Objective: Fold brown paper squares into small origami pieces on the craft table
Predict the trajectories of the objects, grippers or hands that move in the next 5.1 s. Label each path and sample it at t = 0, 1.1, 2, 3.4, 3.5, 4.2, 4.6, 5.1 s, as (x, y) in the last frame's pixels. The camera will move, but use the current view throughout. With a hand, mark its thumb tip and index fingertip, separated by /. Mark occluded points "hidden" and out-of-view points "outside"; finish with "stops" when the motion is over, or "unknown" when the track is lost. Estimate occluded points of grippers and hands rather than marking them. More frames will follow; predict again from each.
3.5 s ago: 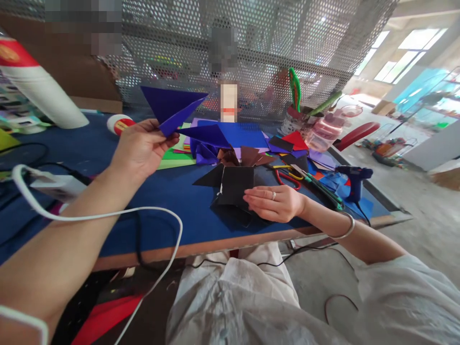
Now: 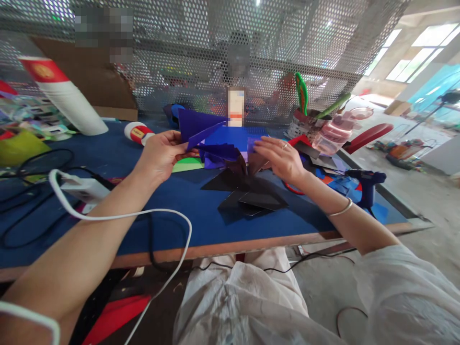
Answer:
stack of folded purple paper triangles: (198, 126) (188, 121) (228, 162) (228, 162) (222, 155) (212, 140) (210, 139) (200, 133)
purple paper square: (254, 146) (306, 150) (317, 156) stops
folded purple paper triangle: hidden hidden hidden hidden hidden (282, 150) (270, 126) (234, 146)
left hand: (195, 146)/(187, 138) (190, 150)/(190, 136) (216, 169)/(215, 160) (218, 173)/(214, 164) (214, 170)/(210, 162) (212, 162)/(202, 156) (212, 162)/(203, 152) (214, 146)/(212, 138)
right hand: (266, 156)/(252, 151) (303, 150)/(299, 146) (254, 146)/(255, 161) (245, 172)/(239, 172) (249, 157)/(245, 167) (286, 143)/(289, 143) (284, 125)/(284, 127) (245, 142)/(248, 147)

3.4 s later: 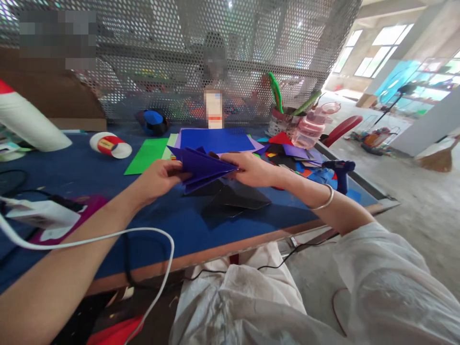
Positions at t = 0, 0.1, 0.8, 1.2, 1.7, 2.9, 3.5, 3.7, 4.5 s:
stack of folded purple paper triangles: (203, 167) (197, 160) (185, 146) (182, 145) (167, 140) hidden (225, 199) (226, 205) (226, 205)
stack of folded black paper pieces: (239, 198) (239, 198) (239, 198) (239, 198) (239, 198) (262, 161) (254, 179) (255, 180) (256, 160)
folded purple paper triangle: hidden hidden (264, 149) (247, 126) (210, 149) hidden hidden hidden hidden
left hand: (196, 179)/(192, 170) (192, 176)/(187, 168) (189, 168)/(178, 163) (188, 168)/(179, 158) (186, 152)/(185, 143) unknown
right hand: (224, 175)/(218, 176) (227, 160)/(225, 169) (267, 141)/(270, 141) (261, 125)/(261, 127) (220, 145)/(225, 150) (267, 161)/(268, 159) (263, 177)/(262, 177) (263, 178)/(262, 178) (264, 159)/(265, 160)

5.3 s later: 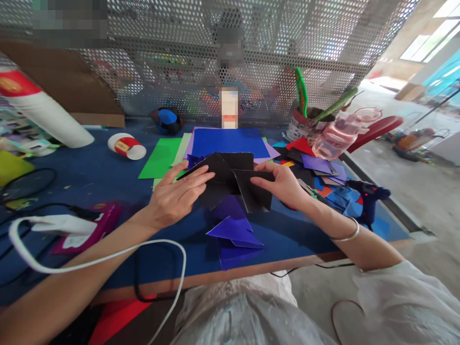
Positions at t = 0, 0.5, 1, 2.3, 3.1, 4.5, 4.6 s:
stack of folded purple paper triangles: (234, 233) (234, 233) (234, 233) (234, 233) (233, 242) (240, 215) (240, 215)
stack of folded black paper pieces: (241, 181) (240, 187) (231, 193) (221, 208) (203, 165) (210, 181) (208, 179)
left hand: (196, 189)/(206, 197) (204, 199)/(219, 202) (203, 209)/(218, 205) (219, 204)/(222, 201) (202, 174)/(189, 172) (204, 186)/(201, 188) (203, 185)/(200, 185)
right hand: (250, 180)/(252, 176) (251, 176)/(252, 173) (236, 201)/(237, 181) (234, 207)/(226, 202) (227, 266)/(213, 239) unknown

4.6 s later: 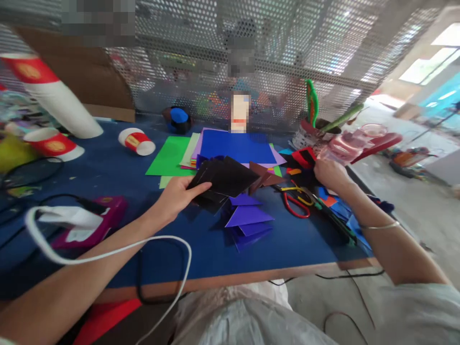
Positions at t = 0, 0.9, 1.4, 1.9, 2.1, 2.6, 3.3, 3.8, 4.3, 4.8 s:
stack of folded black paper pieces: (221, 180) (221, 177) (221, 177) (219, 176) (219, 176) (222, 180) (209, 175) (210, 178) (213, 186) (206, 162)
black paper square: hidden (304, 169) (302, 140) (302, 136) (300, 137) (294, 139) (228, 176) (229, 181) (228, 188) (265, 158)
left hand: (214, 186)/(209, 186) (217, 184)/(209, 179) (216, 184)/(209, 179) (214, 184)/(207, 179) (215, 184)/(208, 179) (213, 187)/(208, 182) (212, 180)/(207, 180) (214, 185)/(210, 184) (216, 190)/(213, 188) (199, 170)/(192, 166)
right hand: (312, 163)/(312, 164) (292, 167)/(295, 156) (310, 140)/(306, 145) (310, 137)/(314, 144) (308, 137)/(315, 144) (301, 142)/(297, 140) (243, 202)/(235, 198) (250, 204)/(237, 202) (247, 201)/(236, 199) (277, 175)/(263, 170)

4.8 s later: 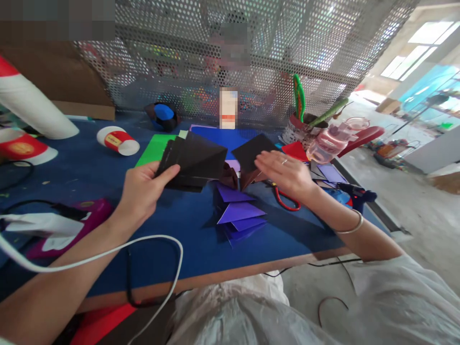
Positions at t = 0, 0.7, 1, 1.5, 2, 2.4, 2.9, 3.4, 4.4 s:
stack of folded black paper pieces: (193, 160) (180, 151) (203, 172) (221, 171) (272, 140) stops
black paper square: (254, 153) (298, 165) stops
left hand: (186, 169)/(179, 164) (177, 161)/(165, 156) (193, 176)/(185, 169) (208, 184)/(205, 171) (196, 176)/(191, 166) (193, 178)/(193, 169) (190, 175)/(191, 165) (193, 167)/(193, 166) (210, 167)/(208, 158)
right hand: (267, 170)/(253, 166) (253, 165)/(252, 156) (236, 159)/(230, 148) (236, 164)/(242, 166) (266, 132)/(270, 127) (245, 160)/(247, 149) (246, 190)/(249, 188) (241, 210)/(234, 201) (252, 194)/(248, 194)

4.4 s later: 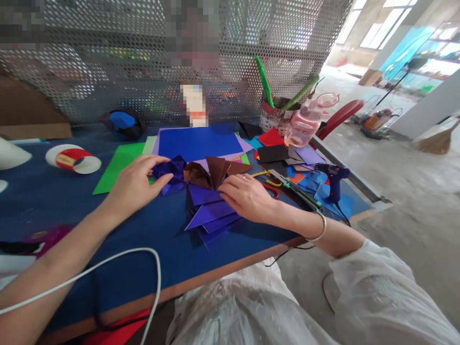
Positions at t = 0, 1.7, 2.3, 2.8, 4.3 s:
stack of folded purple paper triangles: (211, 213) (201, 229) stops
black paper square: (273, 153) hidden (265, 146) (265, 146) (271, 134)
left hand: (172, 174)/(170, 163) (177, 237)/(198, 228) stops

